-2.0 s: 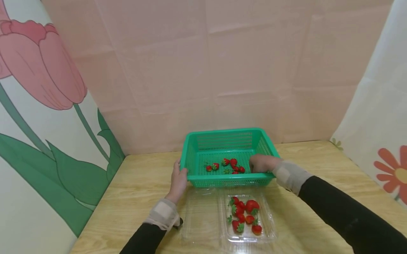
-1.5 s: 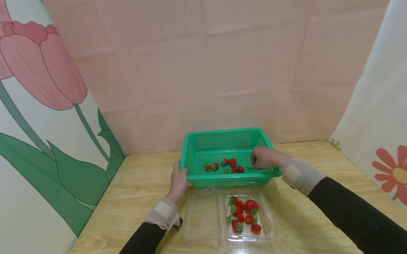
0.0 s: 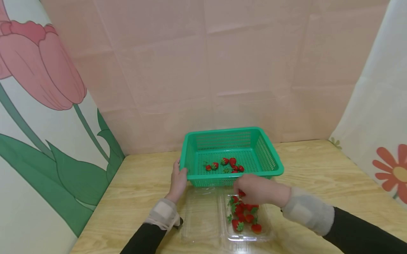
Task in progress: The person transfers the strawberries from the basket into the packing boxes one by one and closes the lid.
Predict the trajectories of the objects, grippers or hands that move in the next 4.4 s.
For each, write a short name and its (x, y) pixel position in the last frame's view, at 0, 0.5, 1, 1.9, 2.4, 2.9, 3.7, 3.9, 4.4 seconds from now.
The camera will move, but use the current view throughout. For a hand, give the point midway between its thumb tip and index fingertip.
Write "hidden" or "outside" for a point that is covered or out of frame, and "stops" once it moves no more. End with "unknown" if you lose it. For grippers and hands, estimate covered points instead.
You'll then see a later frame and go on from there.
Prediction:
right hand: (254, 196) (254, 198) (253, 200) (254, 201) (254, 197) (255, 184) (254, 167) (254, 168) unknown

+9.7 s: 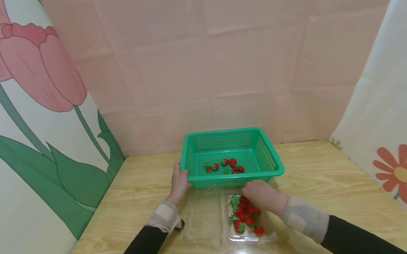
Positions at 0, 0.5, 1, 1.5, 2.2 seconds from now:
right hand: (261, 198) (261, 198) (263, 196) (257, 187) unknown

